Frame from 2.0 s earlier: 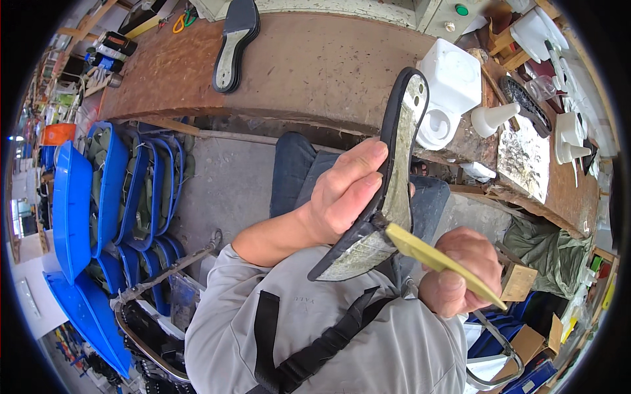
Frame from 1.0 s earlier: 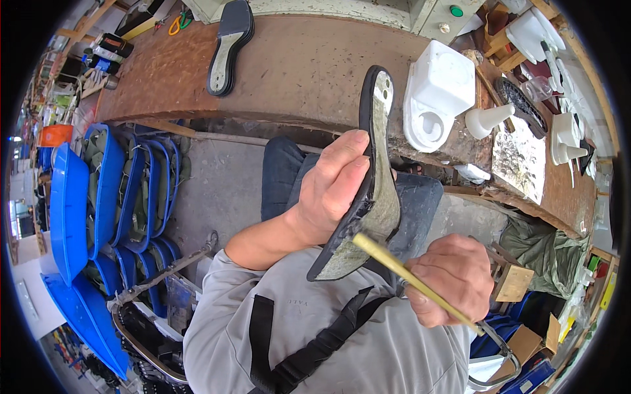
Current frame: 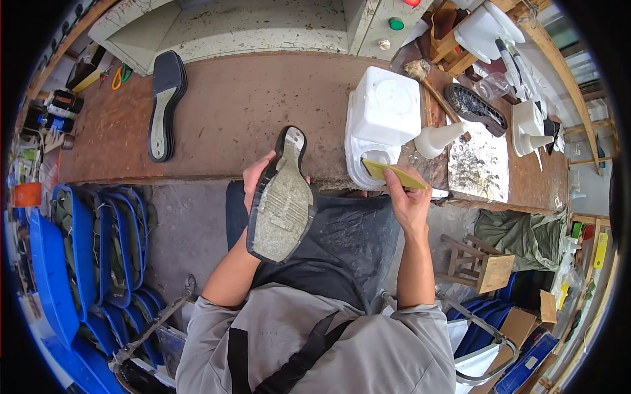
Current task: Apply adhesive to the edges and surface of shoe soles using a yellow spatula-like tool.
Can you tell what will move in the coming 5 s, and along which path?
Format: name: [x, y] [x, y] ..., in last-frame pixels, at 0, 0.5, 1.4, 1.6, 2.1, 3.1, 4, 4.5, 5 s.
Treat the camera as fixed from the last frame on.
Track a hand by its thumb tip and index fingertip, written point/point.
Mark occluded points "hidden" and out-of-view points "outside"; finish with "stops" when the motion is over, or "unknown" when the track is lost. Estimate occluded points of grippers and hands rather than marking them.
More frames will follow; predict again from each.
black-edged olive shoe sole: [285, 192] [309, 232] [316, 269] [320, 280] [330, 290] [307, 264] [273, 225] [272, 202] [324, 205]
yellow spatula-like glue brush: [394, 174] [383, 250] [343, 357] [349, 358] [357, 358] [350, 380] [422, 301] [392, 176] [393, 204]
left hand: [305, 180]/[276, 156] [338, 213]/[297, 197] [329, 240]/[306, 219] [334, 260]/[321, 229] [343, 292]/[345, 255] [337, 281]/[334, 229] [306, 269]/[310, 200] [246, 189]/[286, 183] [302, 220]/[341, 223]
right hand: [389, 170]/[389, 167] [376, 253]/[382, 242] [332, 361]/[342, 348] [336, 364]/[343, 350] [346, 361]/[350, 352] [359, 371]/[364, 357] [425, 295]/[420, 277] [388, 175]/[388, 171] [397, 198]/[393, 195]

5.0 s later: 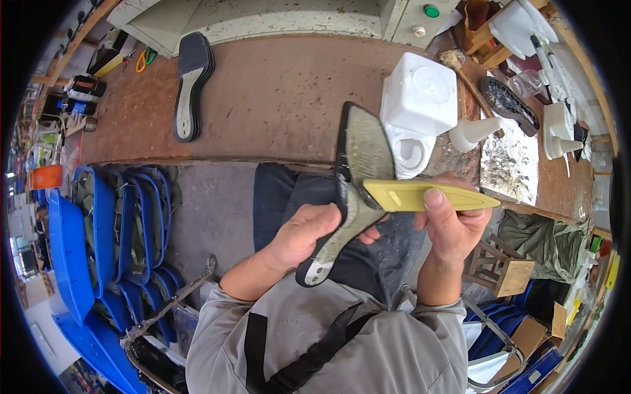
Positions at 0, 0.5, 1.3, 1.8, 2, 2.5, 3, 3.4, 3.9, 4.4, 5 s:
black-edged olive shoe sole: [357, 192] [361, 204] [349, 207] [287, 202] [287, 201] [279, 222] [295, 236] [306, 253] [333, 248] [293, 220] [270, 250]
yellow spatula-like glue brush: [429, 196] [424, 252] [375, 324] [353, 366] [354, 366] [368, 362] [379, 315] [408, 313] [460, 319] [436, 281] [351, 383]
left hand: [333, 206]/[372, 212] [325, 219]/[374, 227] [294, 215]/[376, 195] [217, 195]/[316, 153] [206, 183]/[304, 135] [198, 191]/[300, 148] [223, 227]/[329, 186] [241, 284]/[345, 211] [296, 317]/[348, 291] [233, 229]/[316, 173] [190, 242]/[284, 179]
right hand: [433, 190]/[430, 186] [412, 259]/[426, 237] [362, 327]/[373, 314] [359, 355]/[363, 355] [359, 355]/[356, 354] [365, 366]/[367, 363] [365, 322]/[377, 304] [391, 323]/[412, 295] [439, 321]/[461, 290] [413, 289]/[426, 276] [354, 372]/[358, 375]

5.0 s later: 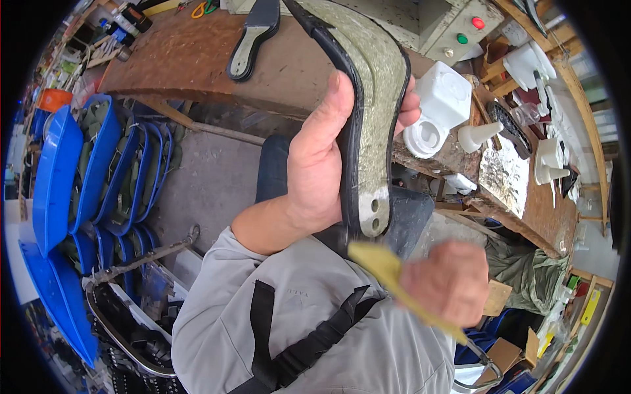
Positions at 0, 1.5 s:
yellow spatula-like glue brush: [404, 289] outside
right hand: [404, 278]/[417, 269] outside/[520, 5]

